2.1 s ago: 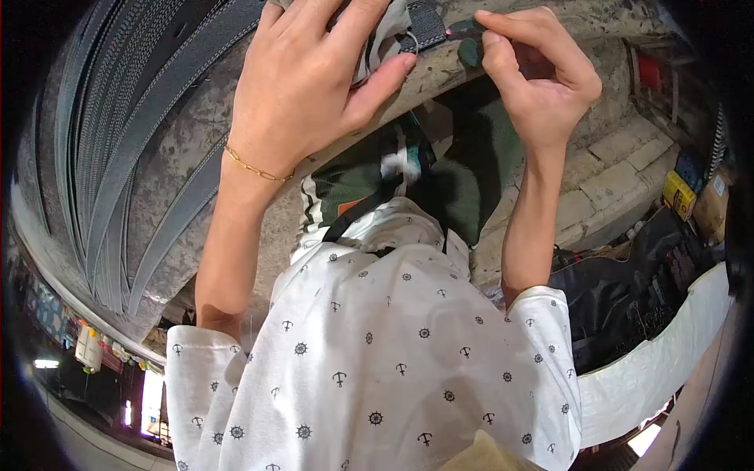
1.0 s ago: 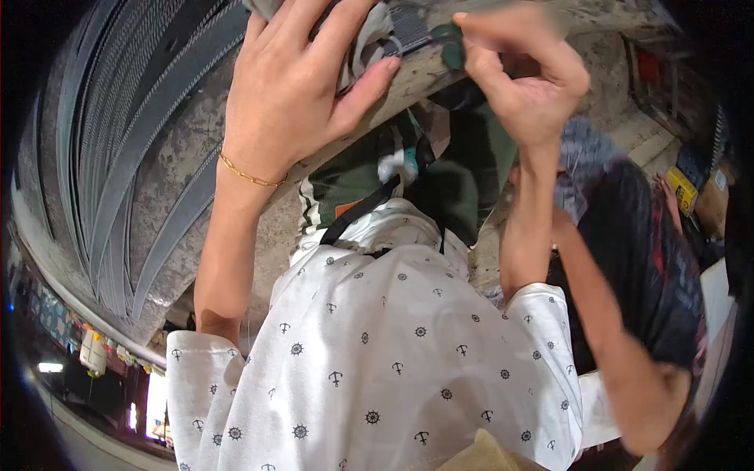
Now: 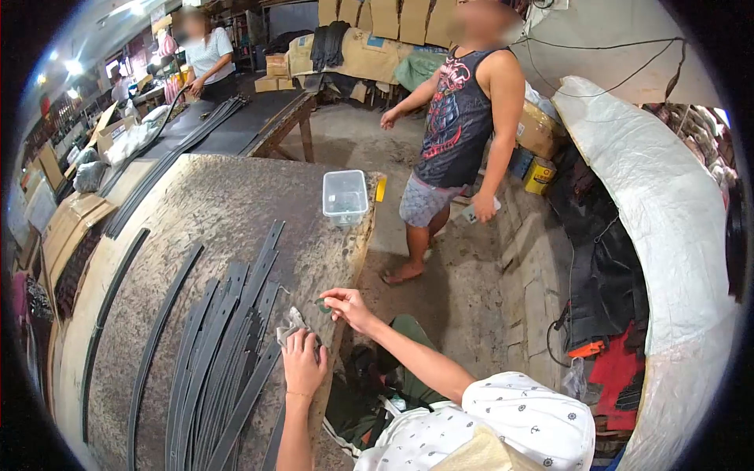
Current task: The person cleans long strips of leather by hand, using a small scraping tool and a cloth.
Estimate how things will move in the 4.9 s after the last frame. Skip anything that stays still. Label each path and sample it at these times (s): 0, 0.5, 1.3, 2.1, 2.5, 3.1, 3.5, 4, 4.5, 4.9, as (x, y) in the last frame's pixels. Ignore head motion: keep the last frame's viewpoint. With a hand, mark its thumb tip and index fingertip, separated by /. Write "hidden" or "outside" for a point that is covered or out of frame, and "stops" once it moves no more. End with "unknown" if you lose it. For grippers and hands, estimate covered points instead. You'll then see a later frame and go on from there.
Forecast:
small green curved coil tool: (323, 306) (325, 305) (330, 299) (330, 299) (330, 300) (330, 299) (325, 304) (322, 309) (315, 324) (316, 329)
left hand: (322, 349)/(314, 336) (321, 349)/(313, 336) (324, 351)/(319, 340) (325, 353)/(319, 341) (325, 353)/(321, 347) (305, 343)/(300, 334) (310, 347)/(296, 333) (308, 349)/(306, 338) (308, 347)/(301, 344) (307, 347)/(300, 344)
right hand: (326, 298)/(320, 297) (326, 297)/(320, 293) (332, 292)/(326, 288) (333, 292)/(327, 289) (333, 293)/(327, 289) (331, 292)/(328, 287) (327, 296)/(321, 292) (323, 303)/(319, 298) (314, 314)/(309, 312) (316, 321)/(310, 321)

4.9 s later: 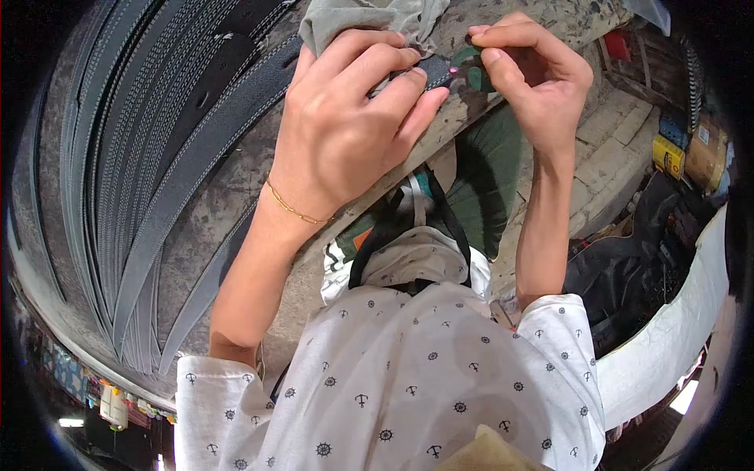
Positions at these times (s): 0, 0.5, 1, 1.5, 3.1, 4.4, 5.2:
small green curved coil tool: (472, 65) (474, 67) (481, 70) (482, 69) (474, 70) (565, 80) (550, 70)
grey cloth: (371, 20) (370, 21) (366, 18) (365, 19) hidden (431, 39) (424, 28)
long dark stitched leather strip: (224, 257) (225, 254) (225, 252) (223, 254) hidden (219, 280) (213, 287)
right hand: (487, 52)/(479, 40) (491, 54)/(481, 40) (488, 54)/(480, 43) (490, 55)/(482, 43) (485, 54)/(477, 42) (577, 92)/(575, 72) (568, 77)/(563, 61)

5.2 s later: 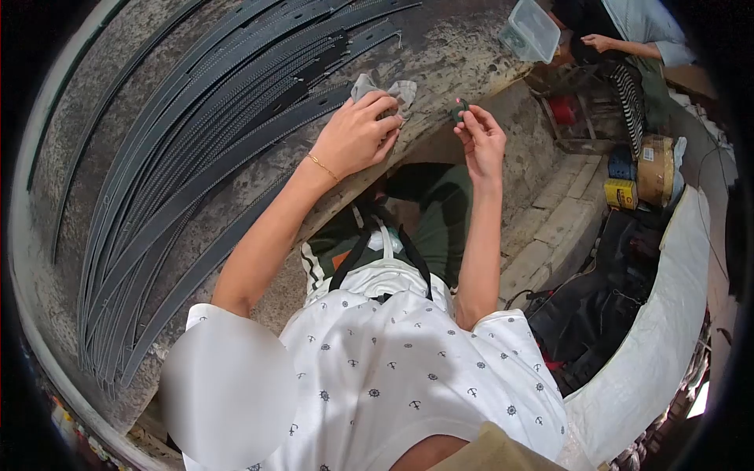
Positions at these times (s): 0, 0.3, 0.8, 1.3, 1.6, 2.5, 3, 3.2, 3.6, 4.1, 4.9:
small green curved coil tool: (458, 112) (468, 113) (457, 110) (447, 112) (456, 104) hidden hidden hidden (439, 64) (442, 65) (437, 70)
grey cloth: (384, 92) (324, 70) (333, 74) (336, 79) (360, 93) (341, 112) (334, 107) (330, 129) (283, 66) (277, 80) (279, 72)
long dark stitched leather strip: (233, 232) (235, 230) (235, 230) (235, 230) (236, 223) (256, 205) (263, 195) (254, 201) (239, 201) (261, 167) (280, 176)
left hand: (392, 131)/(392, 122) (362, 98)/(359, 93) (372, 104)/(368, 92) (367, 103)/(369, 93) (381, 125)/(393, 113) (377, 130)/(394, 118) (379, 118)/(386, 106) (380, 111)/(380, 101) (358, 75)/(351, 61) (350, 55)/(334, 48) (382, 101)/(386, 91)
right hand: (468, 112)/(466, 105) (472, 113)/(471, 107) (462, 110)/(462, 107) (450, 122)/(453, 116) (455, 114)/(457, 108) (444, 66)/(447, 63) stops

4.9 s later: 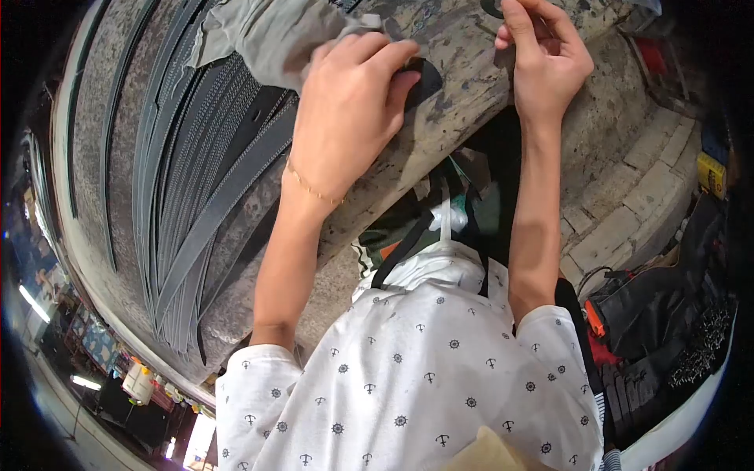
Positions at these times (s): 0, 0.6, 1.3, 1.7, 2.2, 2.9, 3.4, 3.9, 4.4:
small green curved coil tool: (491, 7) (487, 18) (443, 59) (437, 63) (435, 64) (433, 62) (434, 66) (466, 38) (513, 30)
grey cloth: (280, 35) (280, 35) (280, 35) (280, 35) (280, 35) (280, 35) (280, 35) (282, 32) (372, 34)
long dark stitched leather strip: (259, 235) (266, 221) (253, 230) (250, 236) stops
left hand: (402, 73)/(405, 55) (404, 55)/(405, 45) (399, 71)/(388, 69) (398, 74)/(382, 75) (398, 74)/(382, 74) (398, 73)/(384, 73) (398, 73)/(383, 74) (292, 49)/(277, 20) (410, 93)/(428, 60)
right hand: outside (507, 1)/outside (456, 47)/(468, 55) (451, 51)/(460, 58) (447, 49)/(457, 57) (445, 49)/(454, 56) (446, 51)/(454, 55) (481, 23)/(487, 28) (538, 26)/(540, 25)

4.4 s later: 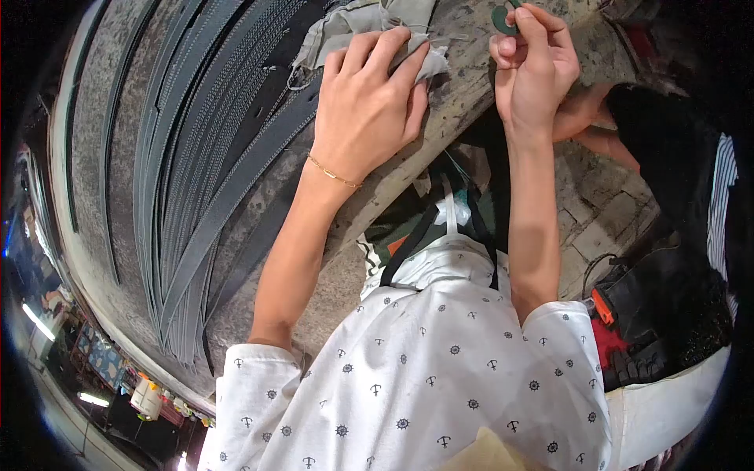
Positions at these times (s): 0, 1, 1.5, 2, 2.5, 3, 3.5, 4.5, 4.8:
small green curved coil tool: (504, 18) (480, 64) (451, 73) (454, 74) (452, 76) (506, 49) (505, 47) (476, 21) (447, 47)
grey cloth: (368, 33) (371, 31) (356, 41) (355, 40) (350, 37) (395, 35) (393, 29) (332, 20) (328, 32)
left hand: (412, 82)/(427, 49) (388, 75)/(402, 45) (397, 81)/(406, 56) (399, 78)/(406, 57) (387, 68)/(398, 44) (436, 89)/(444, 72) (432, 77)/(427, 69) (427, 77)/(416, 53) (421, 92)/(398, 58)
right hand: (528, 12)/(530, 12) (498, 52)/(498, 42) (463, 65)/(461, 57) (465, 65)/(463, 57) (463, 67)/(460, 58) (517, 49)/(512, 37) (524, 43)/(517, 31) (491, 17)/(479, 7) (445, 26)/(435, 16)

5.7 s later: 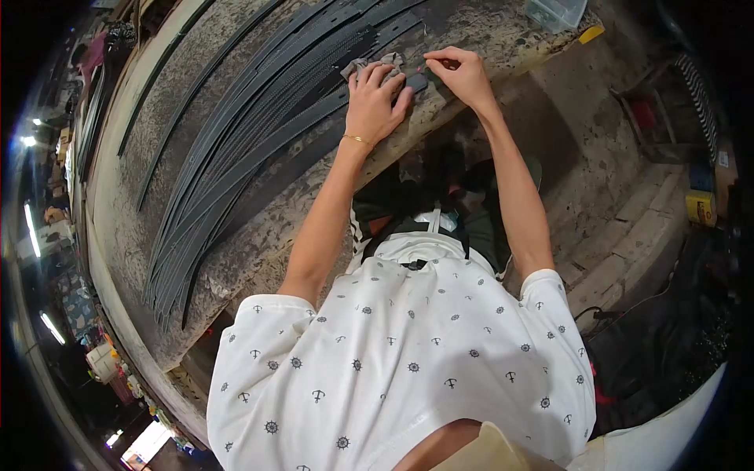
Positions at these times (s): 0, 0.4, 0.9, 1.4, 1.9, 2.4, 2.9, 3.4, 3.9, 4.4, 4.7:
small green curved coil tool: (432, 67) (445, 54) (472, 43) (496, 81) (497, 79) (499, 78) (500, 76) (491, 78) (559, 95) (557, 98) (529, 93)
grey cloth: (372, 67) (403, 66) (399, 58) (396, 62) (388, 63) (394, 63) (398, 60) (398, 62) (506, 58) (386, 29) (386, 29)
left hand: (410, 91)/(401, 75) (415, 88)/(419, 69) (421, 90)/(418, 76) (419, 89)/(413, 70) (397, 65)/(382, 48) (406, 73)/(392, 55) (409, 75)/(400, 56) (409, 75)/(401, 57) (502, 87)/(519, 67) (401, 59)/(398, 40) (411, 91)/(418, 74)
right hand: (428, 62)/(425, 56) (445, 42)/(442, 37) (478, 43)/(477, 35) (500, 75)/(497, 63) (496, 97)/(488, 89) (489, 92)/(493, 97) (508, 79)/(504, 69) (503, 75)/(500, 70) (563, 102)/(563, 95) (566, 98)/(565, 93) (539, 93)/(537, 86)

